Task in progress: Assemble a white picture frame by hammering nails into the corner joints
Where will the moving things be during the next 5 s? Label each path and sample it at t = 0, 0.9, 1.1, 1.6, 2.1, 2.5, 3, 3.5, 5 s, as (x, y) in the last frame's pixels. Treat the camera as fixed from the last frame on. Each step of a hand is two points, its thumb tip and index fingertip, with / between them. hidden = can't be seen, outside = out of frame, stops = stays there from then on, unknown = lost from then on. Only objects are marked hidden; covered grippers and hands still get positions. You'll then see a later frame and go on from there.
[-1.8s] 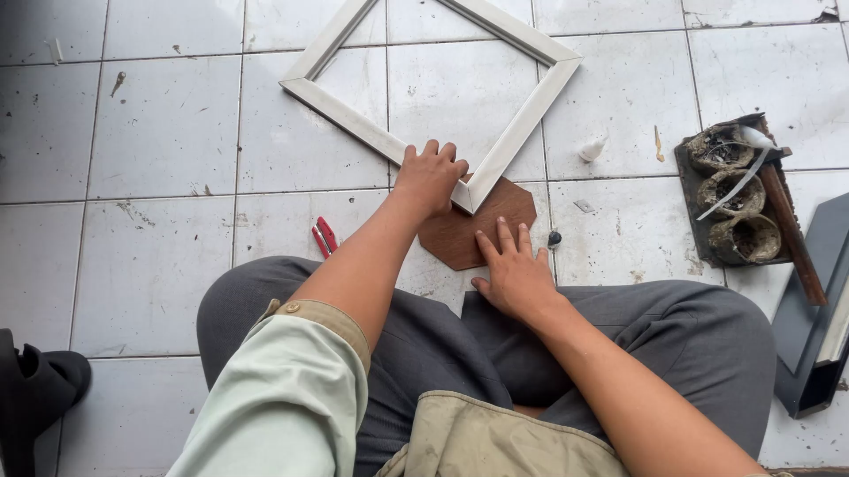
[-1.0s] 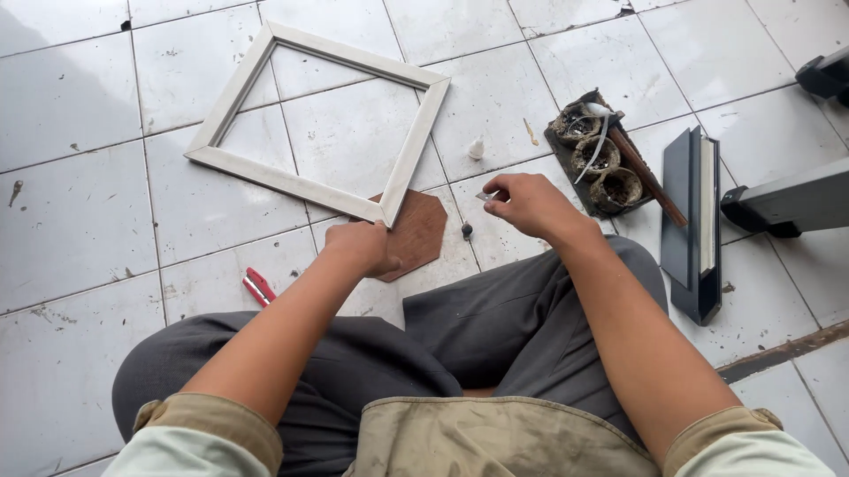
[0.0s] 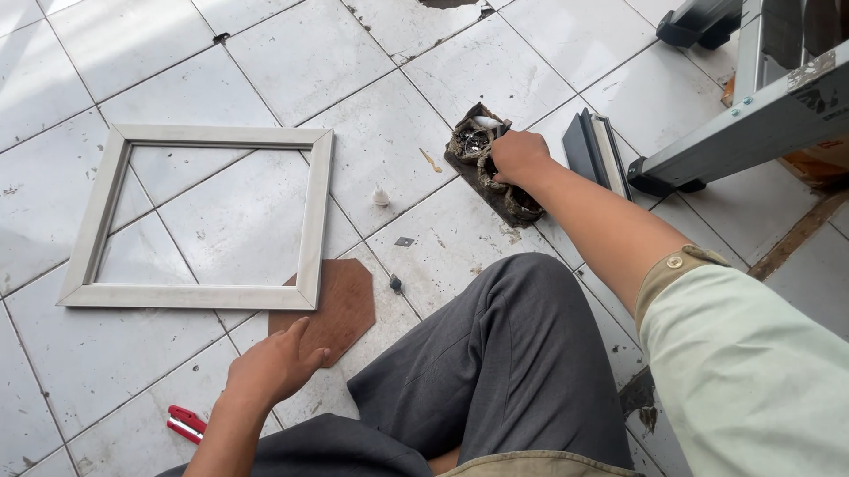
bunch of small metal nails: hidden (464, 177) (450, 204) (437, 212) stops
single small metal nail: hidden hidden hidden hidden hidden (362, 275) (359, 269) (327, 298) (303, 290)
left hand: (324, 347)/(304, 319) (324, 354)/(308, 328) (323, 354)/(305, 328) (320, 355)/(304, 329) (322, 356)/(305, 331) (331, 350)/(310, 314) (326, 345)/(303, 306) (300, 308)/(304, 295) (307, 296)/(304, 284)
right hand: (495, 179)/(508, 166) (462, 177)/(459, 174) (449, 202)/(447, 204) (458, 212)/(449, 214) (449, 220)/(449, 219) (371, 270)/(370, 259) (374, 267)/(367, 261) (338, 285)/(338, 282) (319, 282)/(317, 268)

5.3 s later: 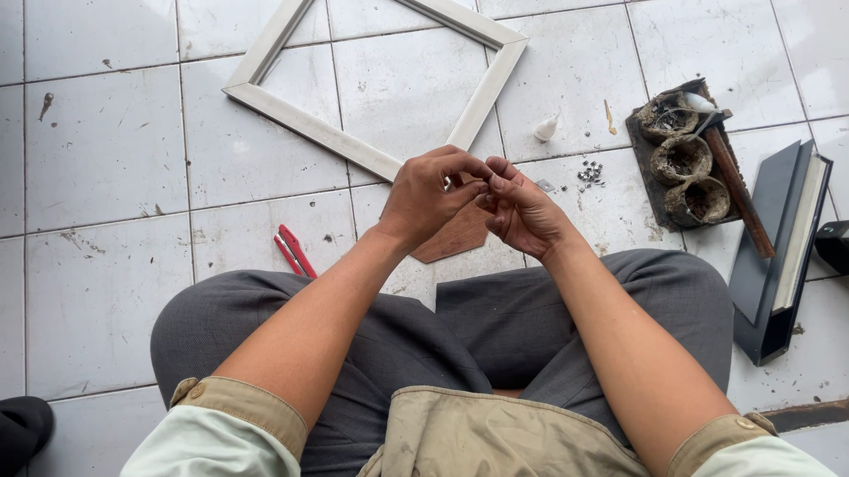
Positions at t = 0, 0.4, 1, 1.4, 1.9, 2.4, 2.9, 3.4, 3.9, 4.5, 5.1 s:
small wooden-handled hammer: (739, 184) (739, 184) (739, 184) (739, 184) (739, 184) (739, 184) (739, 184) (739, 184) (739, 184) (728, 171) (716, 158)
single small metal nail: (487, 182) (486, 171) (426, 172) (423, 173) (423, 175) stops
left hand: (485, 185)/(491, 173) (456, 178)/(464, 173) (424, 233)/(428, 203) (422, 233)/(428, 202) (433, 238)/(427, 201) (433, 241)/(427, 201) (437, 238)/(429, 197) (436, 240)/(426, 200) (438, 241)/(427, 200) (436, 237)/(427, 202) (441, 242)/(429, 204)
right hand: (492, 183)/(490, 167) (494, 170)/(490, 162) (442, 174)/(430, 168) (433, 179)/(421, 151) (432, 181)/(418, 151) (454, 159)/(454, 145) (430, 186)/(428, 176) (426, 181)/(425, 176) (430, 177)/(427, 172) (712, 123)/(707, 119) (724, 186)/(740, 171)

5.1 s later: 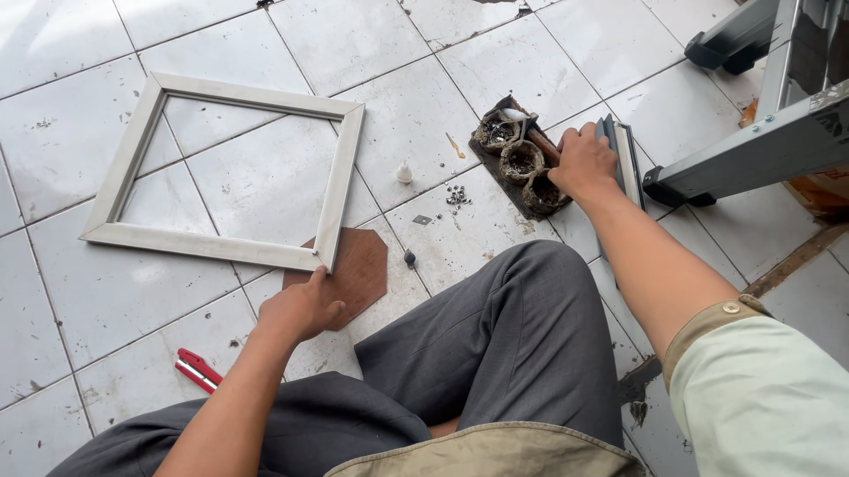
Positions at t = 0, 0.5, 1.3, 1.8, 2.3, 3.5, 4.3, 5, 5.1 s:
small wooden-handled hammer: (548, 148) (563, 132) (336, 261) (329, 272) (324, 272) (328, 278) (321, 270) (385, 273) (377, 280)
left hand: (341, 303)/(322, 271) (339, 299)/(318, 267) (338, 299)/(322, 264) (336, 300)/(322, 264) (341, 301)/(324, 265) (339, 308)/(323, 268) (341, 308)/(325, 267) (298, 267)/(287, 249) (279, 268)/(275, 257)
right hand: (560, 169)/(566, 153) (557, 132)/(559, 117) (342, 269)/(329, 234) (343, 270)/(306, 248) (340, 269)/(301, 248) (344, 273)/(305, 257) (343, 266)/(305, 239) (374, 267)/(387, 241) (373, 268)/(383, 242)

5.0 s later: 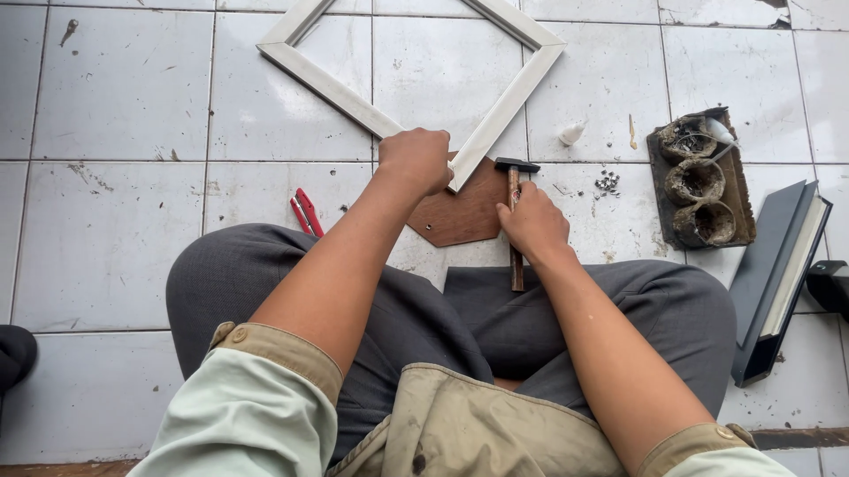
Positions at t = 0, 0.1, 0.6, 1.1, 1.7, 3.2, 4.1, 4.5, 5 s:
small wooden-handled hammer: (515, 219) (510, 221) (502, 216) (502, 216) (502, 216) (502, 216) (529, 202) (489, 204) (479, 204)
single small metal nail: (428, 227) (428, 227) (427, 221) (461, 158) (453, 165) (452, 166) (455, 182) stops
left hand: (445, 171)/(439, 149) (429, 162)/(427, 151) (424, 169)/(420, 171) (422, 168)/(416, 171) (464, 181)/(432, 200) (465, 185)/(435, 197) (435, 240)/(456, 195) (435, 237)/(456, 191) (444, 226)/(454, 188)
right hand: (502, 207)/(522, 190) (505, 208)/(525, 189) (432, 226)/(429, 223) (466, 159)/(468, 159) (456, 164)/(460, 162) (458, 169)/(457, 164) (521, 184)/(537, 154) (482, 199)/(487, 166) (471, 202)/(464, 167)

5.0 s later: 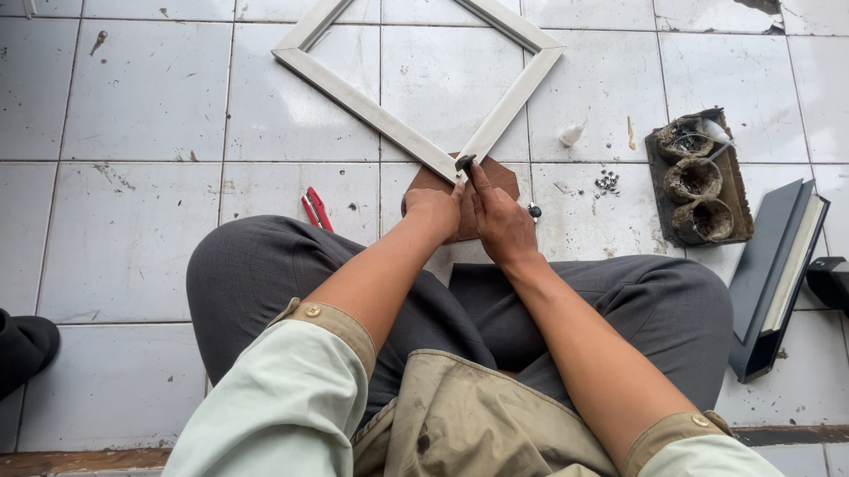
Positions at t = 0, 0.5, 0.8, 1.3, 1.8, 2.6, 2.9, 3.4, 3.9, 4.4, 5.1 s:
white picture frame: (418, 50) (418, 50) (418, 50) (418, 50) (418, 50) (418, 50) (423, 45) (422, 39) (467, 6) outside outside
small wooden-handled hammer: (482, 196) (490, 182) (488, 180) (477, 202) (483, 194) (510, 225) (484, 233) (496, 235) stops
left hand: (449, 221)/(458, 186) (453, 223)/(461, 186) (450, 236)/(458, 189) (453, 229)/(460, 189) (453, 229)/(462, 189) (423, 166)/(428, 160) (469, 175)/(469, 143) (462, 173)/(469, 134) (476, 111)/(422, 114) (402, 63)/(424, 102) (525, 90)/(512, 96)
right hand: (474, 196)/(468, 162) (486, 185)/(485, 147) (486, 180)/(483, 142) (473, 202)/(467, 170) (477, 193)/(477, 158) (485, 229)/(489, 225) (460, 243)/(471, 228) (488, 164)/(492, 161) (493, 121)/(494, 109) (525, 99)/(525, 84) (563, 94)/(544, 93)

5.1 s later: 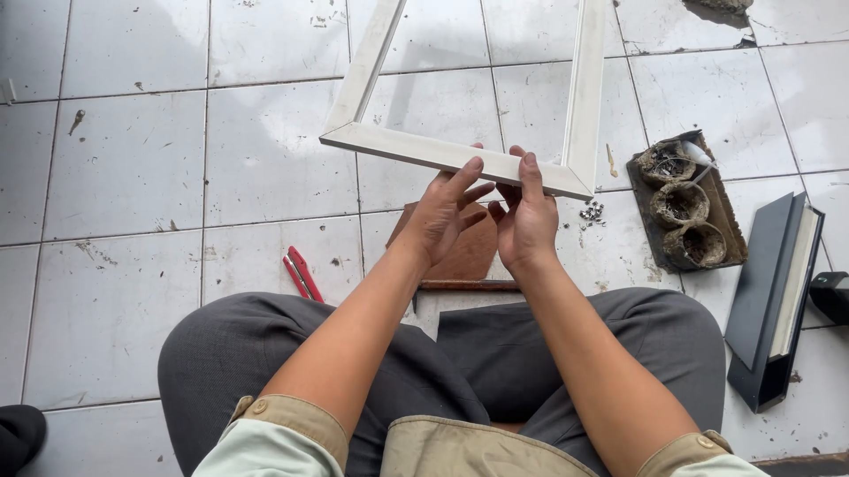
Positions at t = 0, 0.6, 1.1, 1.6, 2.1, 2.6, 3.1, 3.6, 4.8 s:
white picture frame: (480, 40) (408, 48) (413, 68) (432, 70) (419, 73) (427, 84) (434, 95) (430, 105) (430, 105)
left hand: (487, 156)/(480, 152) (338, 126)/(368, 131) (347, 138)/(377, 145) (434, 158)/(428, 170) (427, 168)/(413, 176) (414, 182)/(406, 195) (421, 196)/(407, 213) (419, 204)/(412, 202) (437, 279)/(428, 259)
right hand: (528, 153)/(512, 147) (531, 156)/(513, 151) (473, 178)/(470, 191) (473, 169)/(466, 174) (471, 171)/(468, 181) (470, 195)/(467, 196) (470, 206)/(473, 204) (487, 196)/(482, 220) (573, 237)/(566, 230)

